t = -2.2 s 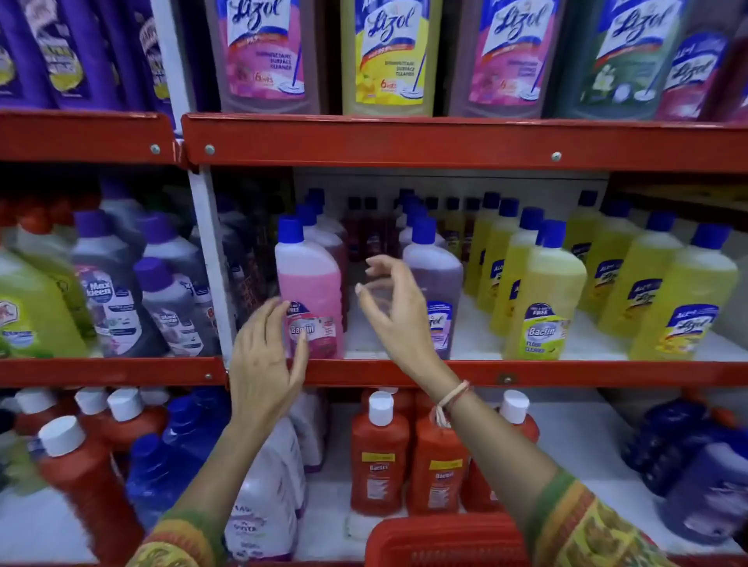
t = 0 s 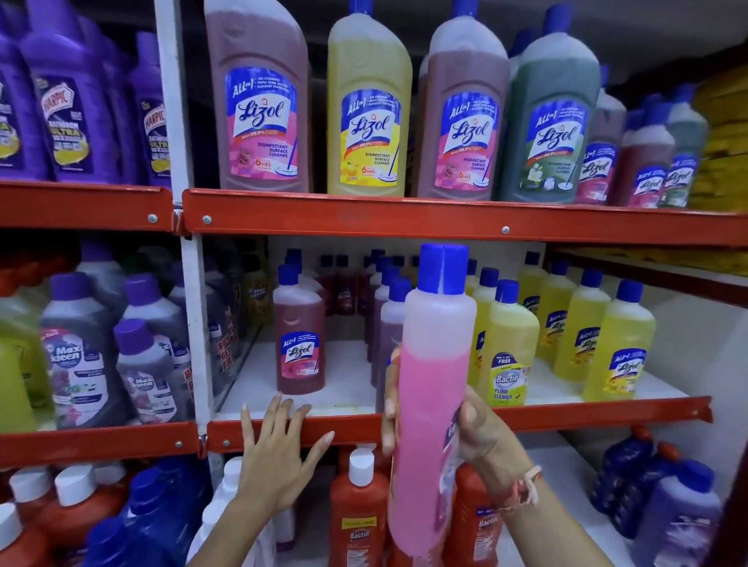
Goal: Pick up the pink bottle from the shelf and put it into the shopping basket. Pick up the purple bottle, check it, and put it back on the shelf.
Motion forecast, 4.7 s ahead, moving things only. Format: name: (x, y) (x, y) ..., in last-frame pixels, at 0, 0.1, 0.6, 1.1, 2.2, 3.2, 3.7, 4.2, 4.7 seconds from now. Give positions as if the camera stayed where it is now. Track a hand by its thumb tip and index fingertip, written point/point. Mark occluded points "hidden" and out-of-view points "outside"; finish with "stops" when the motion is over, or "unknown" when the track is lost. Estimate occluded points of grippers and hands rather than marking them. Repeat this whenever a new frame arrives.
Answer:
pink Bactin bottle with blue cap: (429, 403) (436, 388) (472, 406) outside outside hidden hidden hidden hidden
purple Lizol bottle with blue cap: (392, 339) (392, 339) (392, 339) (392, 339) (392, 339) (420, 342) (450, 318) (526, 326) (539, 360)
left hand: (328, 430)/(307, 419) (333, 417)/(313, 390) (509, 395)/(475, 336) outside/(472, 520) outside (357, 424)/(341, 406) (357, 431)/(340, 406) (358, 431)/(339, 412) (357, 430)/(339, 415)
right hand: (416, 401)/(358, 375) (431, 398)/(381, 368) (457, 454)/(458, 403) outside/(462, 540) outside (393, 372)/(402, 357) (407, 340)/(429, 321) (458, 362)/(485, 339) (495, 340)/(431, 338)

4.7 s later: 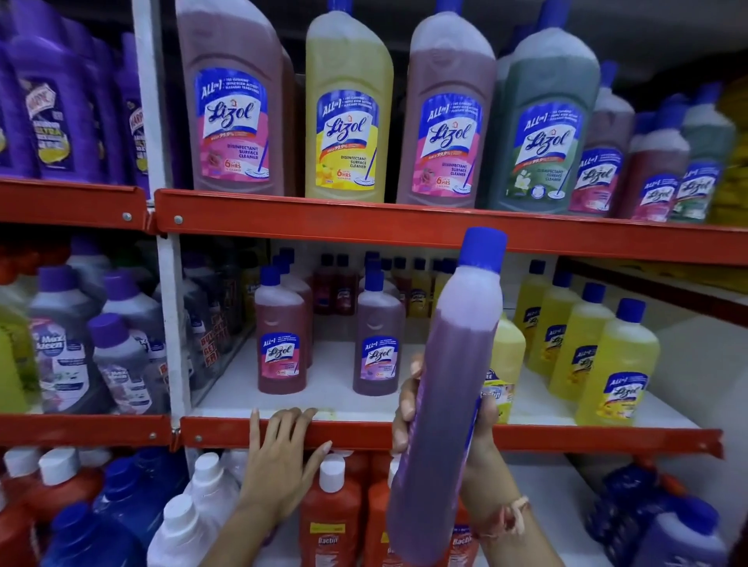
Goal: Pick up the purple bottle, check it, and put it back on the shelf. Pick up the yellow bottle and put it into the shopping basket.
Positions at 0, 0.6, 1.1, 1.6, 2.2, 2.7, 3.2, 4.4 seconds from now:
purple Lizol bottle with blue cap: (446, 397) (401, 329) (378, 352) stops
yellow Bactin bottle with blue cap: (504, 365) (504, 365) (504, 365) (504, 365) (504, 365) (490, 361) (550, 341) hidden
left hand: (325, 437)/(313, 419) (325, 442)/(313, 416) (325, 442)/(314, 415) (324, 445)/(311, 417) (447, 444)/(441, 416) (454, 448)/(444, 418) (454, 454)/(443, 421) unknown
right hand: (439, 363)/(378, 355) (390, 354)/(388, 331) (365, 365)/(379, 353) (364, 378)/(377, 363) (501, 372)/(511, 368) (476, 384)/(482, 366) (515, 349)/(556, 334) unknown

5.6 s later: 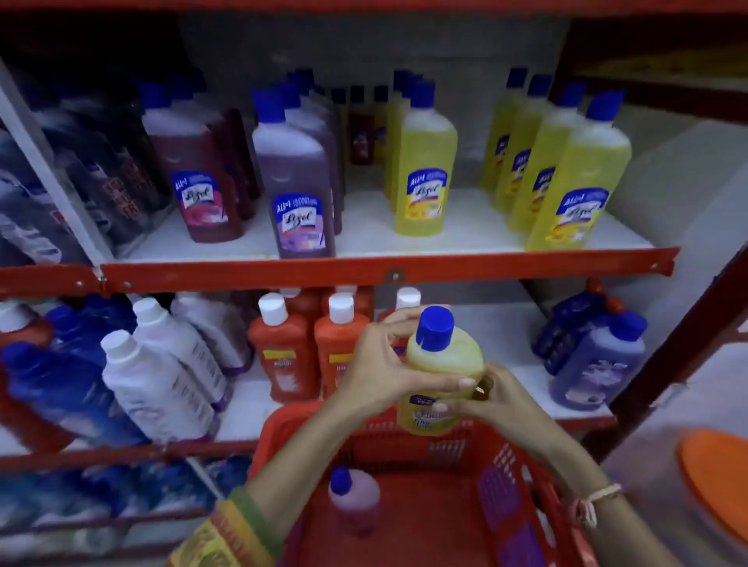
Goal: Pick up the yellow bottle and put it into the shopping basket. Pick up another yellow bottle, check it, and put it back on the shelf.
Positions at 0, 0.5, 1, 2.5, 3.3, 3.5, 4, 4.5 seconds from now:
yellow Bactin bottle with blue cap: (439, 374) (428, 495) (428, 532) hidden hidden hidden hidden hidden
yellow Lizol bottle with blue cap: (580, 181) (580, 181) (580, 181) (580, 181) (584, 143) (589, 149) (581, 157) (595, 165)
left hand: (467, 383)/(452, 327) (451, 532)/(430, 484) outside/(428, 520) (401, 246)/(392, 246) (408, 246)/(396, 259) (409, 245)/(399, 263) stops
right hand: (436, 409)/(433, 360) (431, 526)/(434, 494) (430, 563)/(435, 532) (573, 210)/(619, 190) (548, 161)/(620, 146) (539, 168)/(613, 146) (594, 165)/(535, 146) (587, 151)/(540, 138)

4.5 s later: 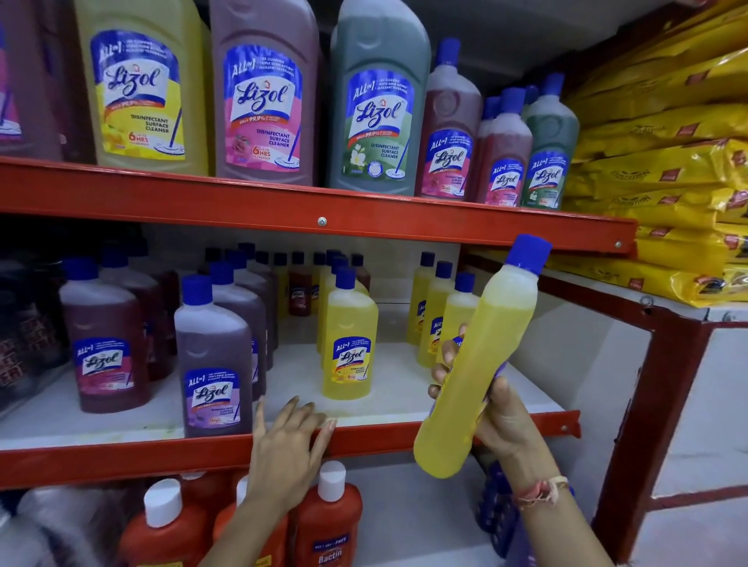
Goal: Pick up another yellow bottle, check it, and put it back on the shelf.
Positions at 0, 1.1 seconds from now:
right hand: (470, 351)/(435, 331) (476, 379)/(477, 350)

